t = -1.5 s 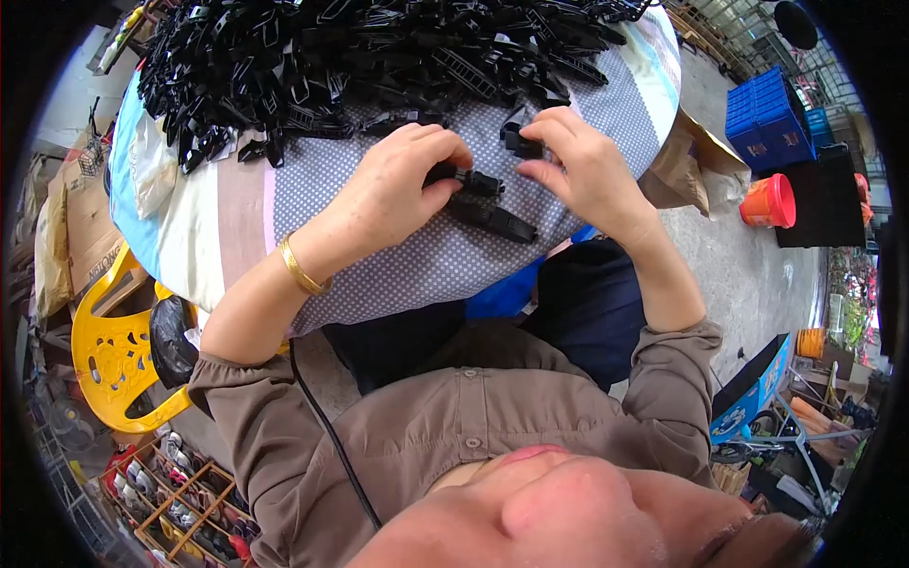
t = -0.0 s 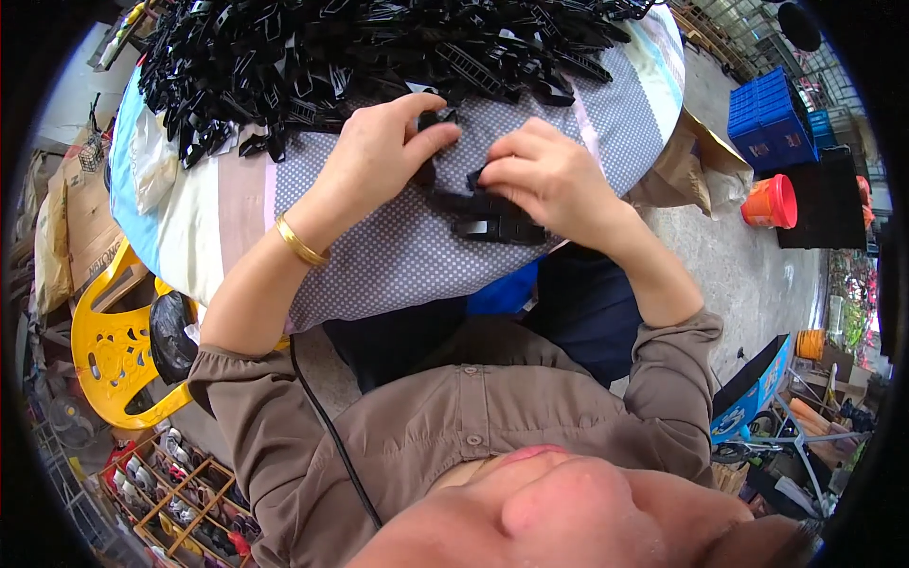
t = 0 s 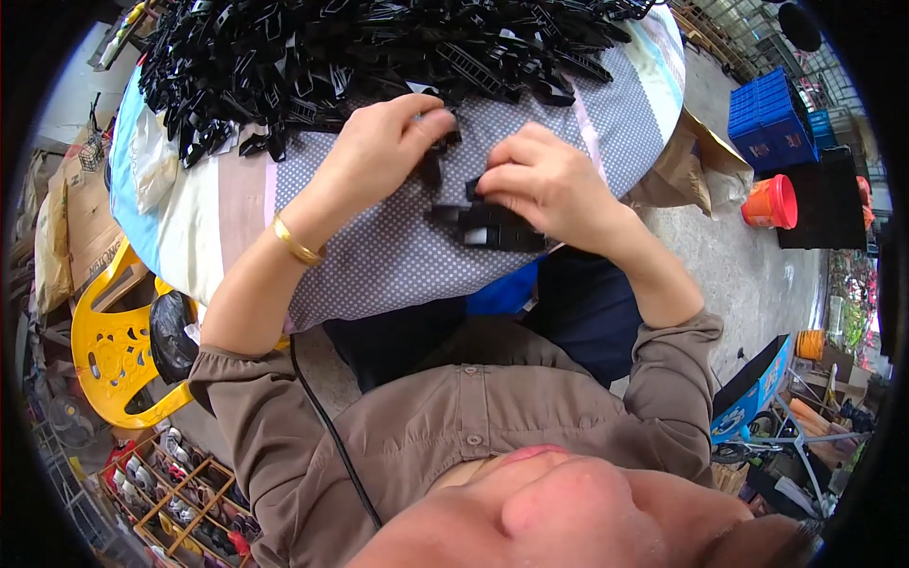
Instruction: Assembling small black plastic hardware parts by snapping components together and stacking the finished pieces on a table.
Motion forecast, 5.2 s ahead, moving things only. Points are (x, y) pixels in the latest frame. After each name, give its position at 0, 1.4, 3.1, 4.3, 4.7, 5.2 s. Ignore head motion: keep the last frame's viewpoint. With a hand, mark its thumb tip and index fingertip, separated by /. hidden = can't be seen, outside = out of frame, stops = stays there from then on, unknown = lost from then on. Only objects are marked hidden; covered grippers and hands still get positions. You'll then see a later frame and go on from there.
black plastic buckle: (504, 237) (500, 261) stops
black plastic buckle: (473, 216) (469, 235) stops
black plastic buckle: (432, 153) (478, 201) (483, 213) stops
black plastic buckle: hidden hidden (476, 163) (485, 185) stops
black plastic buckle: hidden hidden (387, 129) (431, 136) (455, 153) (464, 151)
small black plastic cap: hidden (450, 133) (506, 163) hidden hidden hidden
small black plastic cap: hidden hidden hidden (543, 112) (544, 108) (494, 148)
left hand: (438, 122)/(439, 101) (389, 151)/(386, 111) (461, 181)/(469, 158) (413, 146)/(421, 137) (435, 162)/(433, 144) (444, 164)/(437, 146)
right hand: (495, 194)/(491, 183) (496, 184)/(485, 162) (517, 174)/(505, 147) (536, 123)/(542, 106) (544, 126)/(545, 101) (510, 154)/(497, 134)

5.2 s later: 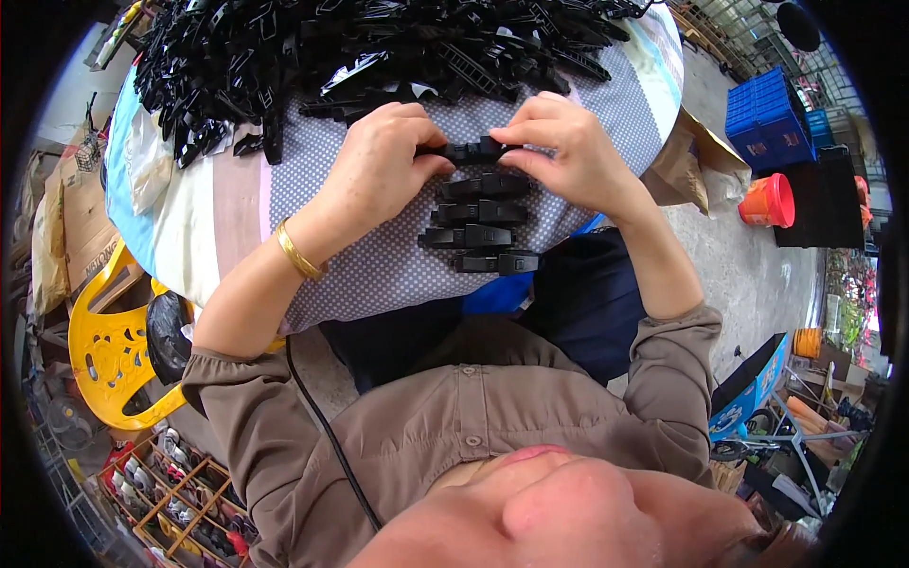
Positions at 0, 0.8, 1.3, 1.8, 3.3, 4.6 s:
black plastic buckle: (463, 151) (491, 233) stops
black plastic buckle: hidden (370, 107) (424, 108) (461, 139) (465, 161) (492, 211)
small black plastic cap: hidden hidden (547, 90) (533, 147) (506, 155) hidden
left hand: (442, 164)/(436, 146) (364, 117)/(379, 70) (416, 145)/(438, 120) (449, 164)/(462, 150) (448, 168)/(448, 144) (408, 141)/(402, 105)
right hand: (509, 154)/(496, 134) (554, 98)/(552, 74) (559, 98)/(546, 66) (551, 145)/(540, 129) (519, 170)/(505, 137) (457, 140)/(444, 121)

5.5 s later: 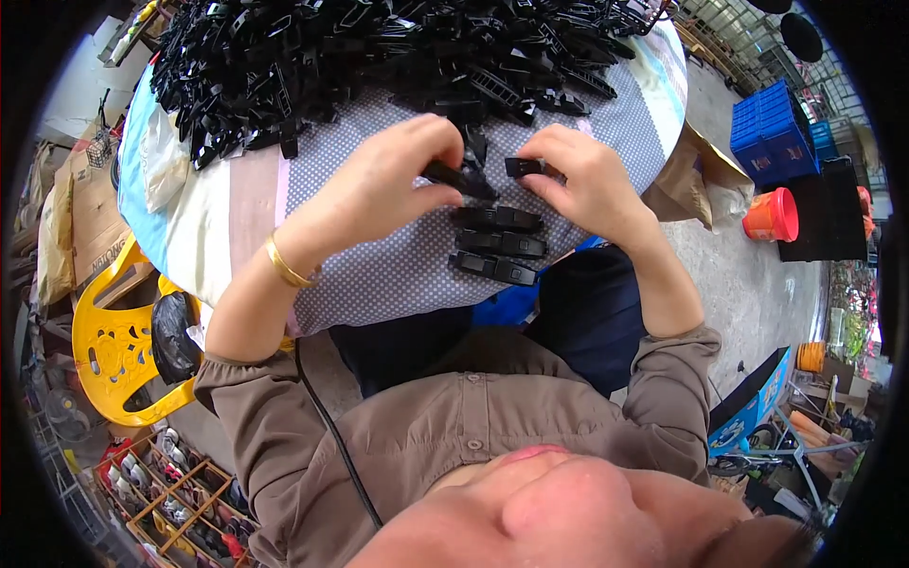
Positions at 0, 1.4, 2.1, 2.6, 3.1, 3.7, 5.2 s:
black plastic buckle: (459, 179) (486, 192) (491, 193) (488, 193) (490, 238) stops
black plastic buckle: hidden hidden hidden hidden (414, 107) (466, 177) (536, 207)
small black plastic cap: (523, 168) (515, 192) (530, 189) (504, 193) hidden hidden hidden
left hand: (448, 194)/(447, 160) (472, 197)/(471, 177) (472, 203)/(460, 188) (480, 207)/(470, 191) (413, 119)/(416, 90) (443, 175)/(458, 161) (473, 163)/(468, 124)
right hand: (525, 177)/(524, 152) (530, 209)/(526, 184) (542, 204)/(537, 176) (514, 207)/(510, 182) (490, 160)/(483, 127) (530, 163)/(523, 143) (525, 115)/(523, 101)

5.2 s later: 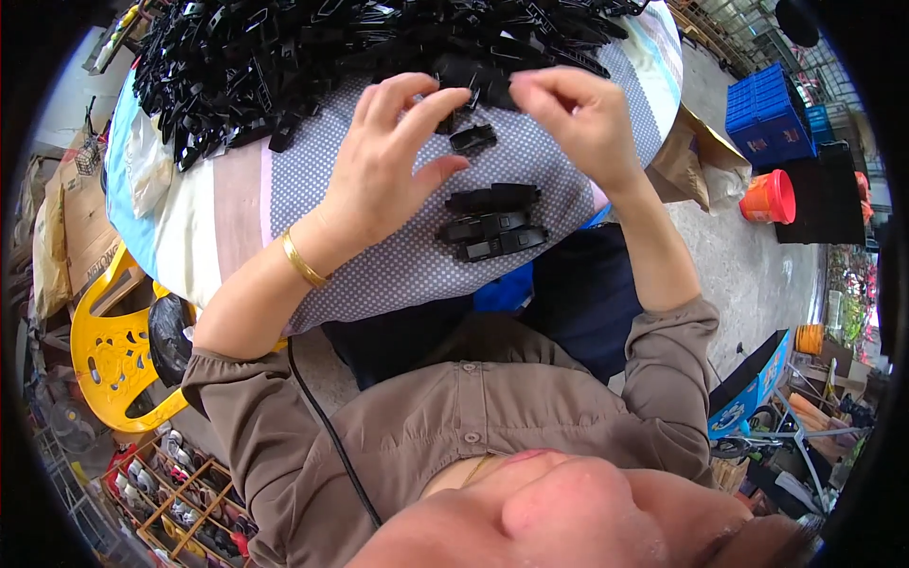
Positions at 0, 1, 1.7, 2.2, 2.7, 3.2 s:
black plastic buckle: hidden (433, 162) (444, 152) (449, 155) (477, 184) (467, 214)
small black plastic cap: (473, 139) (466, 140) (518, 120) (487, 146) hidden hidden
left hand: (461, 149)/(455, 108) (400, 150)/(427, 136) (432, 160)/(432, 140) (434, 171)/(422, 155) (452, 200)/(452, 172) (435, 151)/(440, 131)
right hand: (515, 97)/(513, 83) (484, 149)/(473, 132) (516, 137)/(503, 107) (501, 154)/(491, 130) (497, 146)/(495, 123) (526, 125)/(528, 107)

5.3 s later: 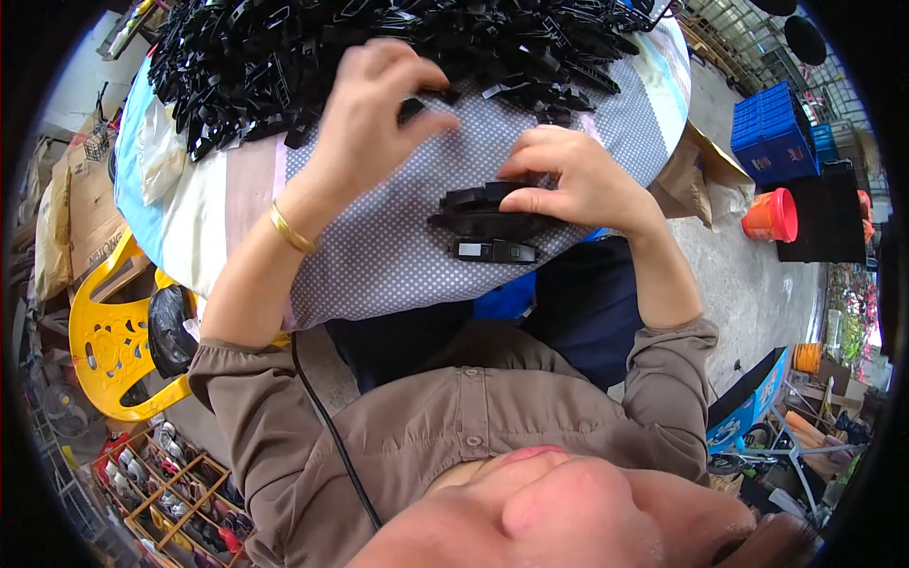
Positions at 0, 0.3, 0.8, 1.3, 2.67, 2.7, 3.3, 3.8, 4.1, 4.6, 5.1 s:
black plastic buckle: (487, 197) (486, 206) (485, 220) stops
black plastic buckle: hidden hidden (420, 86) (462, 122) (489, 255) stops
black plastic buckle: hidden hidden hidden hidden (469, 139) (469, 138) (472, 154) (472, 160) (475, 161) (492, 203) (509, 234)
small black plastic cap: hidden (384, 134) (497, 139) (515, 173) hidden hidden hidden hidden hidden hidden hidden
small black plastic cap: hidden hidden hidden hidden (526, 113) (528, 107) (507, 150) (512, 155) (514, 156) hidden hidden
small black plastic cap: hidden hidden hidden hidden hidden hidden (448, 116) (448, 116) (448, 116) (448, 127) (448, 138)
left hand: (441, 125)/(434, 81) (395, 67)/(383, 16) (415, 112)/(429, 45) (445, 159)/(451, 137) (455, 148)/(460, 116) (454, 150)/(461, 116) (447, 169)/(445, 144) (452, 171)/(453, 150) (451, 171)/(445, 153) (463, 167)/(454, 145) (401, 91)/(403, 62)
right hand: (512, 205)/(506, 179) (399, 175)/(369, 149) (508, 148)/(490, 129) (522, 182)/(508, 157) (536, 124)/(533, 99) (540, 120)/(536, 96) (520, 159)/(516, 137) (524, 160)/(522, 138) (527, 169)/(525, 148) (523, 197)/(515, 177) (467, 153)/(442, 124)

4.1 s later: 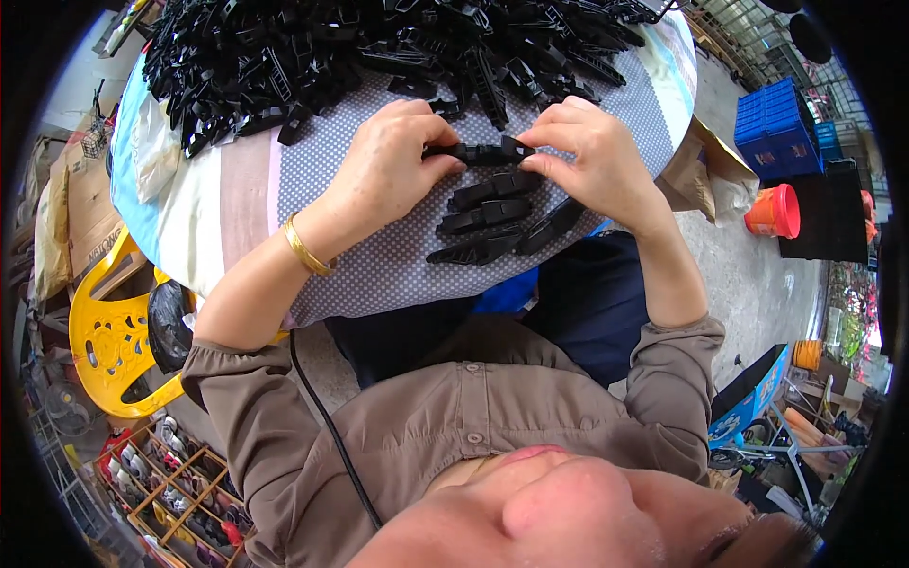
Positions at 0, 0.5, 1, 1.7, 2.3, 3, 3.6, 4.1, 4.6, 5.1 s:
black plastic buckle: (474, 153) (493, 197) (512, 232) stops
black plastic buckle: hidden (400, 63) (405, 68) (462, 161) (479, 162) (481, 165) (485, 170) (486, 172) (491, 181) (491, 181)
black plastic buckle: hidden hidden hidden hidden hidden hidden hidden hidden (471, 136) (482, 169)
small black plastic cap: (447, 109) (447, 120) (447, 129) (501, 158) (520, 162) (517, 160) (531, 165) (502, 173) hidden hidden
left hand: (450, 164)/(444, 145) (462, 160)/(453, 138) (398, 82)/(399, 52) (450, 175)/(446, 154) (455, 172)/(447, 155) (462, 180)/(453, 160) (467, 181)/(459, 165) (474, 188)/(465, 169) (460, 135)/(463, 94) (461, 189)/(470, 165)
right hand: (529, 162)/(527, 140) (524, 191)/(516, 170) (466, 145)/(441, 116) (516, 172)/(509, 144) (535, 175)/(534, 151) (530, 172)/(529, 151) (546, 178)/(548, 156) (517, 181)/(516, 153) (515, 152)/(503, 128) (549, 122)/(546, 94)

